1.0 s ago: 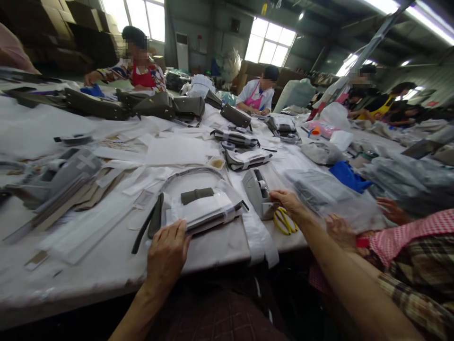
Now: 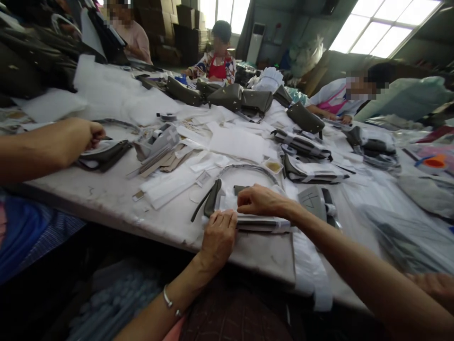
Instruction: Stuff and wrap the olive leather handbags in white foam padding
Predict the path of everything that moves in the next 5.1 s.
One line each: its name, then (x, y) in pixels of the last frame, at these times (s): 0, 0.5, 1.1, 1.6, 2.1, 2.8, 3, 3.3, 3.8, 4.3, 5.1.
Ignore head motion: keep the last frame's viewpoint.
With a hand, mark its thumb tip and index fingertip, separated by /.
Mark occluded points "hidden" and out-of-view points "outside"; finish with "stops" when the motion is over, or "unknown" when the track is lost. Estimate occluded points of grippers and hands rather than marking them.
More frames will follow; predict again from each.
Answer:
olive leather handbag wrapped in white foam: (247, 208) (247, 208) (247, 208) (242, 204) (244, 226) (244, 230) (244, 231) (253, 242) stops
piece of clear tape: (233, 208) (224, 202) (226, 208) (227, 214) (225, 226) (227, 235) stops
left hand: (234, 225)/(238, 213) (233, 225)/(237, 214) (242, 215)/(237, 206) (231, 191)/(231, 186) (228, 197)/(226, 201) (189, 200)/(193, 204) (188, 206)/(194, 209) (203, 186)/(203, 189) (238, 201)/(237, 198) (235, 210)/(231, 212) (235, 207)/(230, 210)
right hand: (241, 209)/(241, 210) (227, 195)/(224, 186) (233, 195)/(230, 190) (250, 196)/(252, 185) (259, 215)/(261, 202) (245, 229)/(245, 211) (246, 229)/(245, 211) (248, 219)/(245, 208) (234, 205)/(230, 206) (243, 202)/(236, 202) (232, 206)/(228, 209)

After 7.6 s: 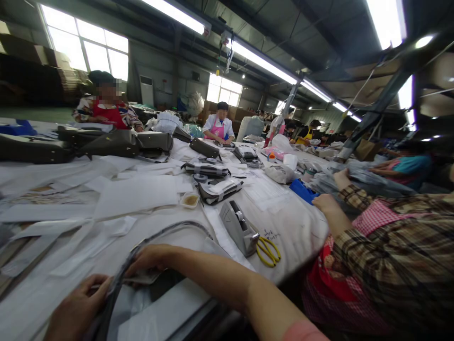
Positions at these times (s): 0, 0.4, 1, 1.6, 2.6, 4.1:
olive leather handbag wrapped in white foam: hidden (163, 309) (164, 316) (164, 316) (164, 316) (179, 306)
brown hang tag with string: hidden hidden (123, 273) hidden (100, 282) hidden

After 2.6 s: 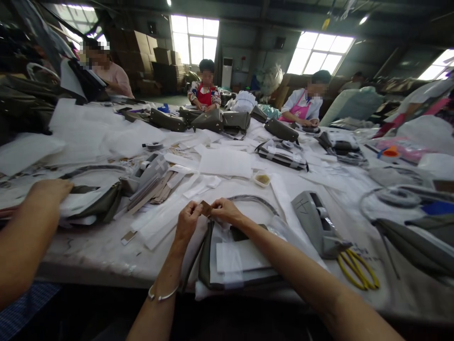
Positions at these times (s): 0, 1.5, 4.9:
olive leather handbag wrapped in white foam: (243, 254) (250, 253) (225, 240)
left hand: (203, 205)/(201, 211) (219, 217)/(222, 209) (227, 206)/(227, 199)
right hand: (210, 213)/(208, 213) (246, 189)/(246, 191) (235, 209)/(235, 204)

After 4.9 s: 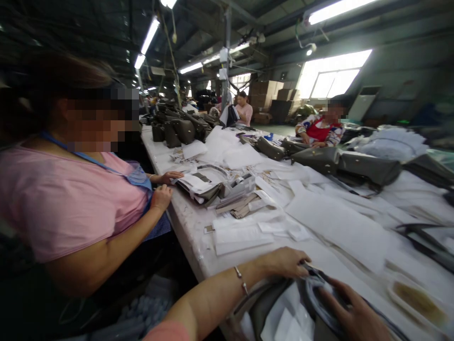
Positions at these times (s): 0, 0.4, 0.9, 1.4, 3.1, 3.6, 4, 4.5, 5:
olive leather handbag wrapped in white foam: (287, 317) outside outside outside outside (318, 339) outside outside outside
coiled strap in clear wrap: (321, 289) (320, 295) (327, 302) (320, 300) (336, 309) (339, 311) (335, 305) (329, 296) (333, 300)
piece of clear tape: hidden hidden hidden hidden hidden (234, 196) (253, 198) (337, 291) (333, 296)
left hand: (308, 275)/(312, 264) (300, 266)/(312, 264) (290, 271)/(309, 269) (317, 282)/(315, 278) (318, 290)/(326, 294) (319, 289)/(319, 285) unknown
right hand: (321, 290)/(322, 282) (327, 294)/(319, 278) (334, 297)/(326, 273) (328, 284)/(325, 281) (234, 209)/(234, 209) (230, 204)/(230, 206) (255, 206)/(251, 206) (350, 297)/(355, 300) (345, 311)/(340, 313)

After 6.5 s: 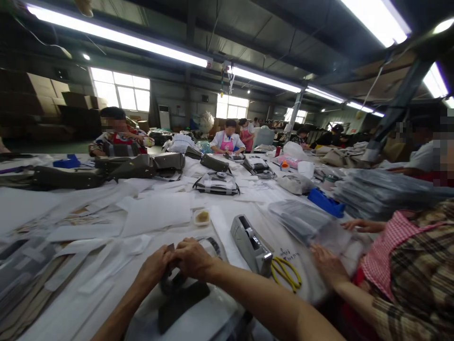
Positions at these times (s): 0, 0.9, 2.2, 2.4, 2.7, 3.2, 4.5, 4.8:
olive leather handbag wrapped in white foam: (183, 308) (203, 301) (199, 308) (201, 310) (193, 315) outside outside outside
coiled strap in clear wrap: (174, 278) (181, 275) (165, 284) (168, 282) (161, 283) (167, 287) (168, 285) (170, 282)
piece of clear tape: hidden hidden hidden hidden hidden hidden (263, 249) (270, 257)
left hand: (169, 254)/(172, 259) (178, 270)/(172, 274) unknown
right hand: (172, 265)/(170, 264) (178, 283)/(181, 270) (166, 276)/(168, 271) (169, 269)/(166, 266) (168, 272)/(169, 271) (169, 276)/(168, 273) (267, 249)/(267, 252) (273, 261)/(274, 263)

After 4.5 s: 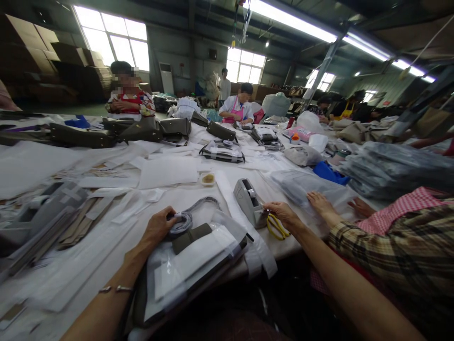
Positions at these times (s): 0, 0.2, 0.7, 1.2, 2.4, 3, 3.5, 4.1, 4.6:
olive leather handbag wrapped in white foam: (195, 258) (196, 257) (192, 260) (190, 262) (193, 250) (186, 261) (192, 259) (177, 242) (193, 216)
brown hang tag with string: hidden hidden hidden (134, 257) (134, 257) (134, 257) (134, 257) (115, 261) (130, 227)
coiled strap in clear wrap: (180, 224) (182, 222) (181, 225) (181, 226) hidden (179, 225) (183, 221) (160, 187) (159, 170)
piece of clear tape: (262, 206) (266, 212) (203, 211) (177, 219) hidden hidden hidden hidden hidden
left hand: (179, 217)/(177, 217) (179, 217)/(176, 217) (177, 219)/(177, 218) (177, 219)/(177, 218) (175, 217)/(172, 217) (163, 222)/(160, 217) (178, 218)/(178, 214) (153, 186)/(149, 181) (155, 162)/(151, 159)
right hand: (265, 206)/(265, 208) (269, 215)/(270, 217) (204, 211)/(208, 206) (174, 215)/(181, 210) (163, 216)/(176, 217) (202, 245)/(204, 251) (228, 267)/(218, 273) (207, 226)/(200, 227) (212, 214)/(209, 212)

